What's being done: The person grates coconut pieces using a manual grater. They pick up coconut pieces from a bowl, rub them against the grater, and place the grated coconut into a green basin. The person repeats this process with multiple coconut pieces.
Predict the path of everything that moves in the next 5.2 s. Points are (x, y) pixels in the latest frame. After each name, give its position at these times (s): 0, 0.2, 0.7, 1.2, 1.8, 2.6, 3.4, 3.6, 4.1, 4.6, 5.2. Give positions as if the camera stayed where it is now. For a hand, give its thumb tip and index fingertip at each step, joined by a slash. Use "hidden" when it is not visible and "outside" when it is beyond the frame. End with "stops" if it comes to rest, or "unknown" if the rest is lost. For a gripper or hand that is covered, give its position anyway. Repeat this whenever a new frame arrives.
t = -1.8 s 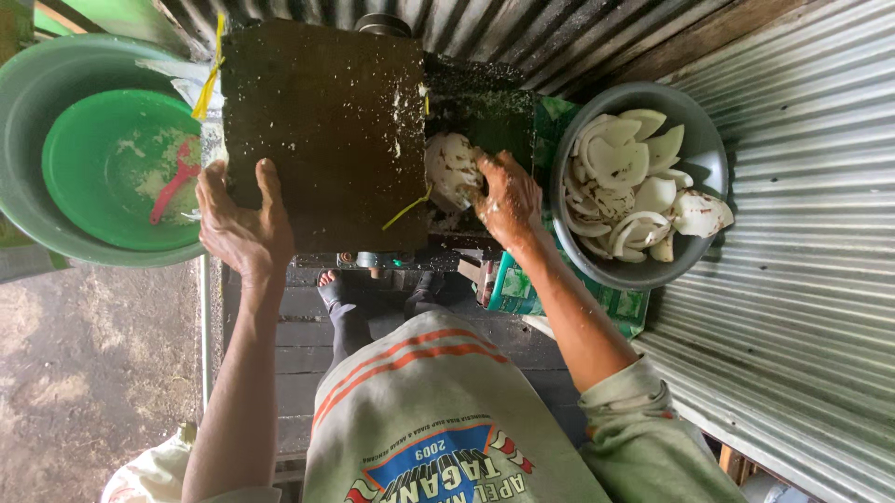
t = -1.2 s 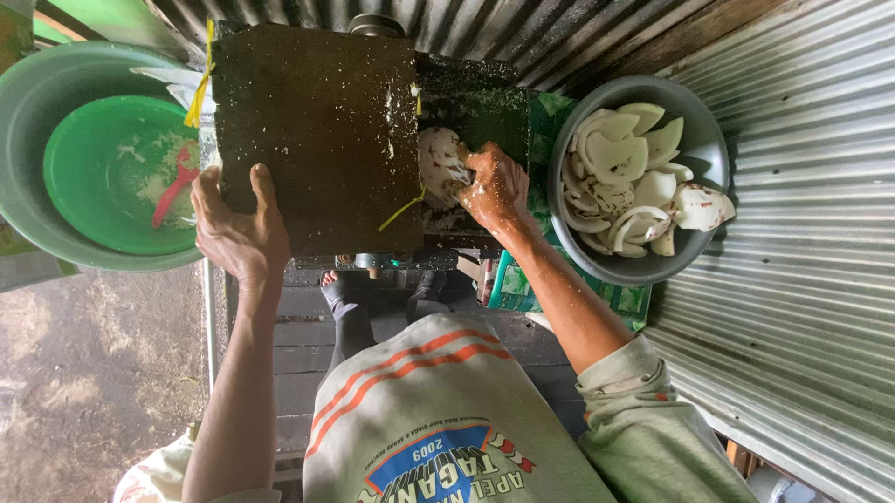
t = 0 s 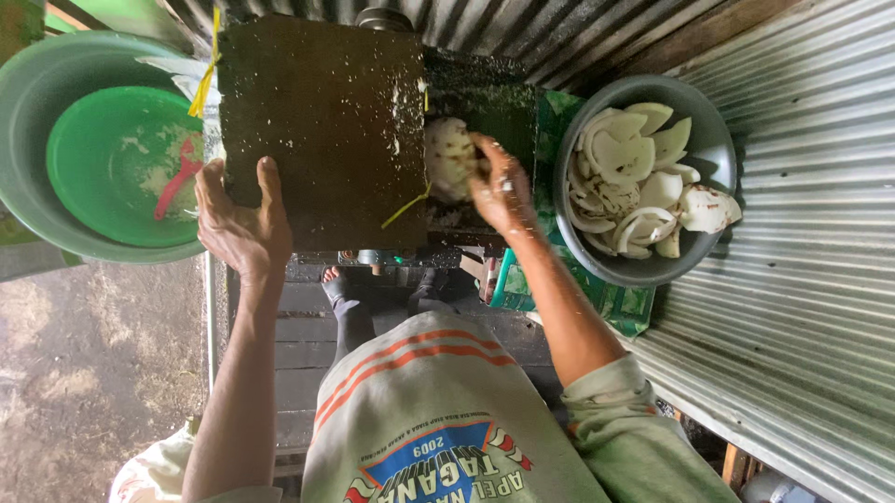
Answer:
right hand: (471, 172)/(473, 138) (476, 174)/(472, 136) (468, 163)/(459, 133) (461, 175)/(456, 144) (456, 185)/(451, 146) (449, 195)/(449, 145) (469, 158)/(455, 130) (459, 153)/(454, 118) (472, 178)/(470, 159) (480, 175)/(471, 156) (474, 173)/(471, 169)

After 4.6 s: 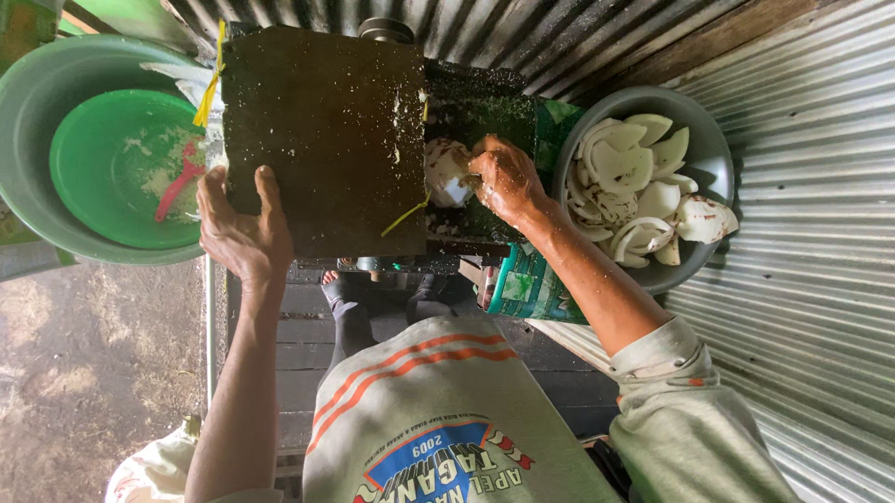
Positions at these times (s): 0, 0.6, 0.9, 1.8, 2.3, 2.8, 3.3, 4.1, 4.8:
right hand: (483, 187)/(474, 169) (476, 185)/(473, 181) (471, 180)/(471, 184) (466, 183)/(456, 173) (464, 180)/(457, 171) (457, 183)/(453, 169) (463, 182)/(451, 165) (459, 177)/(446, 166) (453, 185)/(443, 174)

